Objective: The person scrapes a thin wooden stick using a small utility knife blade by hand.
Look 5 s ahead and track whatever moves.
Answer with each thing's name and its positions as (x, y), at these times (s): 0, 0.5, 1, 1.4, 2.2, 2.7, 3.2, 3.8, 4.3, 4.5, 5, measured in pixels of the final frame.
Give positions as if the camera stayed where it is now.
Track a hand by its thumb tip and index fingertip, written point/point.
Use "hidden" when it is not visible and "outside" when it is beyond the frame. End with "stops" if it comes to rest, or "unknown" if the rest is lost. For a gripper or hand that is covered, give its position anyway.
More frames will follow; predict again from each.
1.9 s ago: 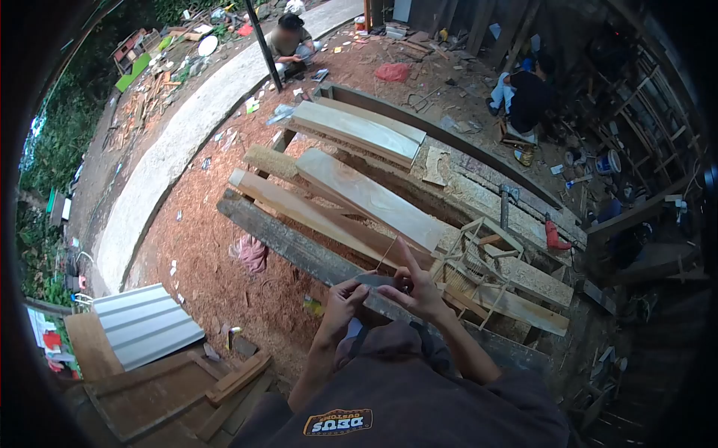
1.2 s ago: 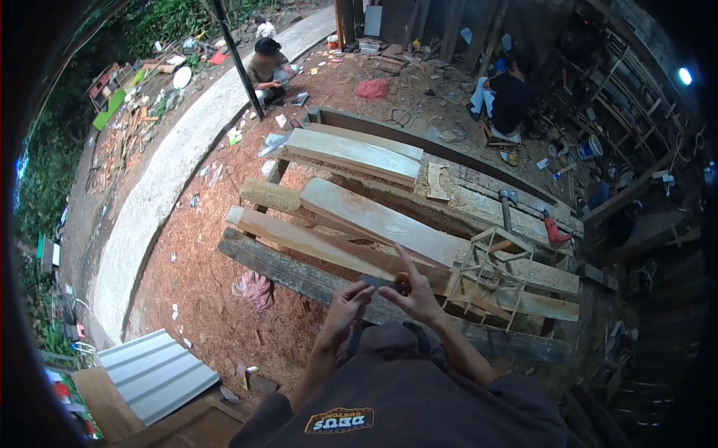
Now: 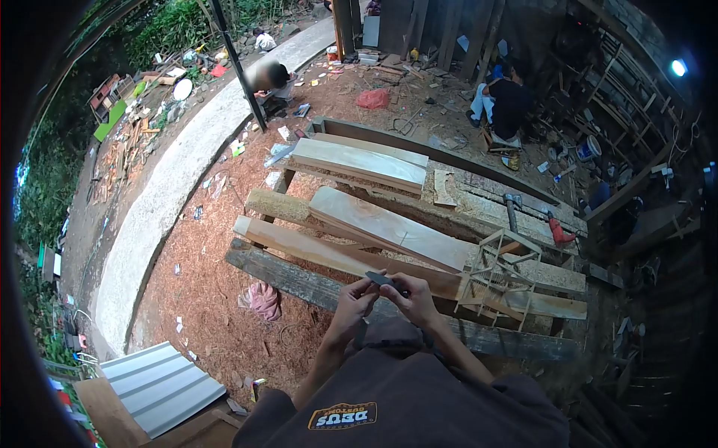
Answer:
small knife: (392, 284) (389, 291) (403, 271) (413, 266) (389, 295) (412, 265) (386, 297) (386, 287) (389, 286) (399, 271) (391, 282)
left hand: (379, 288)/(383, 273) (373, 297)/(376, 285) (368, 298)/(372, 286) (370, 298)/(376, 289) (377, 304)/(382, 291) (373, 303)/(377, 290) (371, 303)/(375, 290) (368, 302)/(373, 289) (367, 301)/(371, 290) (367, 305)/(371, 293) (369, 292)/(376, 293)
right hand: (382, 289)/(387, 286) (381, 294)/(387, 290) (390, 280)/(395, 277) (401, 268)/(405, 267) (389, 295)/(393, 288) (400, 269)/(405, 267) (380, 303)/(387, 293) (376, 294)/(386, 287) (378, 294)/(389, 288) (389, 282)/(399, 278) (379, 290)/(393, 279)

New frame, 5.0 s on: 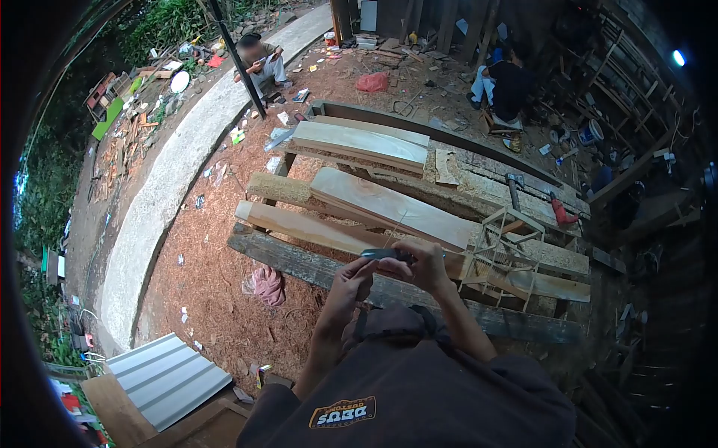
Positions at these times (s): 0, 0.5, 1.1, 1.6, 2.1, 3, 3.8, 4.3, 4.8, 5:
small knife: (394, 254) (419, 243) (392, 265) (402, 255) (402, 246) (433, 229) (415, 241) (424, 236) (424, 240) (417, 242)
thin wooden stick: (379, 252) (380, 250) (376, 258) (385, 265) (387, 260) (387, 256) (397, 262) (394, 265) (393, 259) (395, 259)
left hand: (372, 265)/(379, 265) (368, 268)/(375, 256) (370, 273)/(375, 261) (377, 285)/(380, 272) (378, 278)/(382, 268) (371, 276)/(374, 265) (381, 282)/(389, 277) (379, 282)/(384, 273) stops
right hand: (382, 262)/(396, 251) (411, 248)/(418, 245) (383, 273)/(393, 264) (397, 262)/(404, 256) (409, 241)/(401, 263) (437, 222)/(429, 244) (420, 238)/(419, 257) (432, 231)/(428, 251) (428, 236)/(425, 256) (422, 236)/(420, 255)

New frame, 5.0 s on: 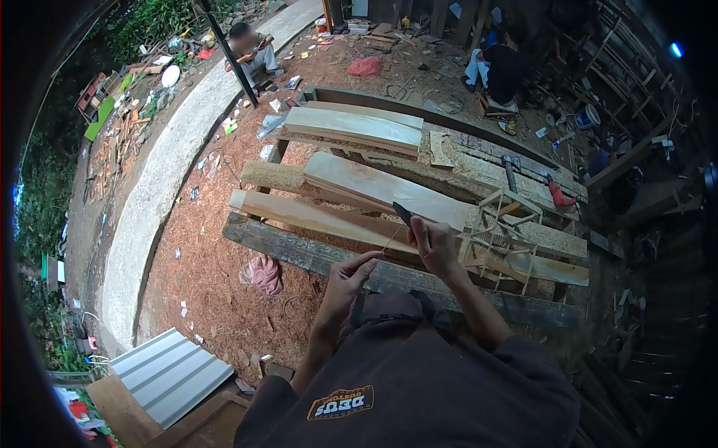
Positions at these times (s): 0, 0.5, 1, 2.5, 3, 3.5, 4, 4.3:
small knife: (412, 223) (413, 216) (404, 221) (404, 218) (404, 218) (380, 243) (375, 248) (380, 233)
thin wooden stick: (389, 242) (386, 242) (387, 244) (380, 243) (380, 245) (369, 239) (362, 244) (365, 224)
left hand: (374, 262)/(380, 255) (373, 261)/(379, 254) (372, 263)/(379, 258) (364, 265)/(371, 258) (363, 267)/(369, 259) (363, 254)/(368, 243) (357, 256)/(364, 261) (355, 248)/(362, 236)
right hand: (417, 217)/(415, 237) (417, 212)/(416, 232) (410, 219)/(411, 238) (408, 216)/(406, 237) (407, 215)/(406, 238) (379, 244)/(379, 245) (366, 257)/(377, 242) (373, 239)/(385, 228)

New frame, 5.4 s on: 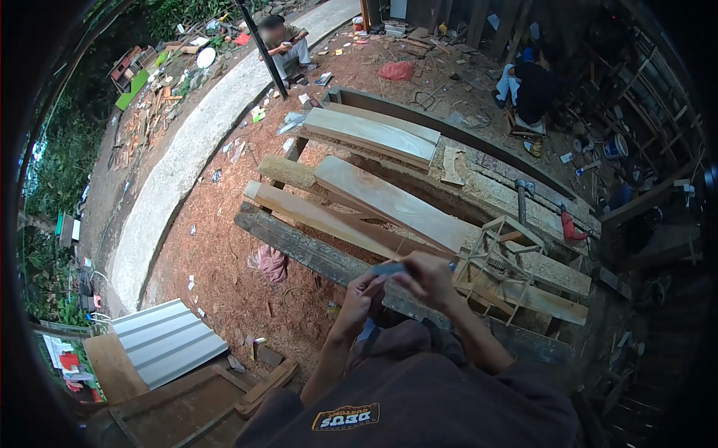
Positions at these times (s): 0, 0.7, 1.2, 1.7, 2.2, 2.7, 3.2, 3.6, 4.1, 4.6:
small knife: (401, 267) (455, 265) (470, 259) (476, 251) (470, 270) (481, 267) (489, 241) (491, 248) (495, 238) (468, 275)
thin wooden stick: (390, 260) (432, 253) (465, 245) (465, 240) (459, 259) (473, 266) (460, 252) (465, 253) (469, 249) (458, 265)
left hand: (383, 279)/(391, 264) (426, 282)/(429, 263) (455, 274)/(457, 259) (451, 273)/(455, 262) (450, 279)/(454, 279) (461, 283)/(465, 271) (446, 274)/(451, 265) (449, 273)/(455, 264) (454, 274)/(458, 260) (449, 278)/(452, 265)
right hand: (397, 276)/(404, 265) (446, 275)/(455, 262) (469, 262)/(476, 254) (470, 257)/(466, 238) (468, 279)/(467, 259) (476, 273)/(477, 263) (482, 246)/(485, 239) (487, 254)/(489, 245) (493, 240)/(493, 236) (468, 277)/(476, 266)

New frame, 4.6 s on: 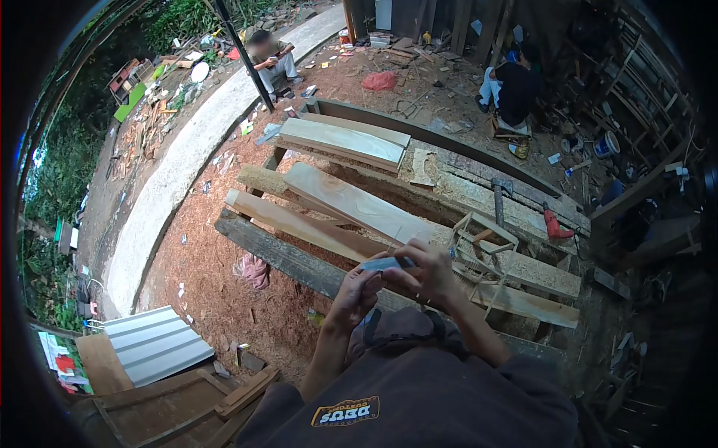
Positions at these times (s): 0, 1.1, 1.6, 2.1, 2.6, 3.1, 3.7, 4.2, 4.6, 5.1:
small knife: (395, 263) (426, 234) (384, 257) (397, 259) (443, 228) (424, 241) (417, 247) (433, 233) (416, 248) (429, 233)
thin wooden stick: (387, 253) (390, 245) (385, 244) (387, 252) (380, 249) (411, 249) (411, 253) (412, 249) (409, 251) (410, 257)
left hand: (375, 266)/(383, 254) (371, 268)/(379, 258) (373, 262)/(380, 250) (376, 265)/(379, 261) (366, 268)/(375, 257) (396, 268)/(405, 257) (399, 271)/(405, 260) (396, 266)/(401, 258) (396, 268)/(406, 261) (396, 273)/(406, 269)
right hand: (395, 264)/(404, 253) (407, 233)/(426, 226) (375, 264)/(395, 256) (386, 265)/(409, 259) (433, 226)/(450, 234) (417, 245)/(437, 245) (412, 252)/(435, 250) (436, 232)/(447, 245) (416, 245)/(430, 255) (434, 228)/(441, 241)

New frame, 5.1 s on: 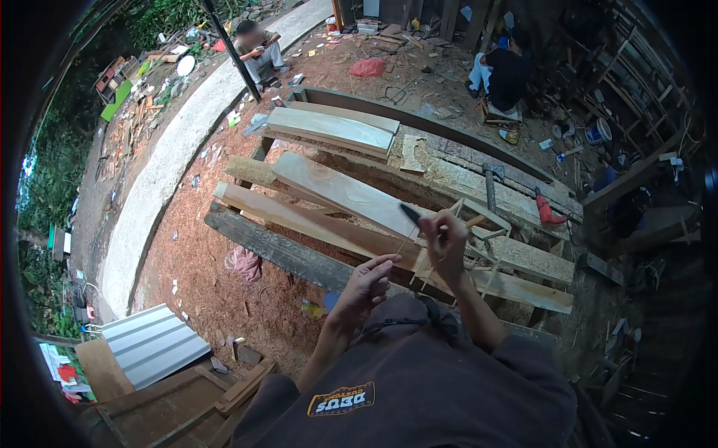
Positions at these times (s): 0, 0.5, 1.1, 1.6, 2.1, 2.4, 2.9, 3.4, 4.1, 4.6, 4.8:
small knife: (421, 222) (419, 223) (417, 222) (417, 226) (413, 231) (406, 240) (413, 229) (436, 218) (419, 228) (416, 227) (407, 235)
right hand: (426, 216)/(434, 230) (421, 219)/(431, 231) (420, 220)/(430, 232) (421, 218)/(429, 232) (418, 225)/(425, 238) (408, 234)/(418, 245) (411, 227)/(422, 238) (440, 210)/(442, 224) (424, 222)/(429, 235) (419, 220)/(426, 234) (412, 227)/(422, 238)

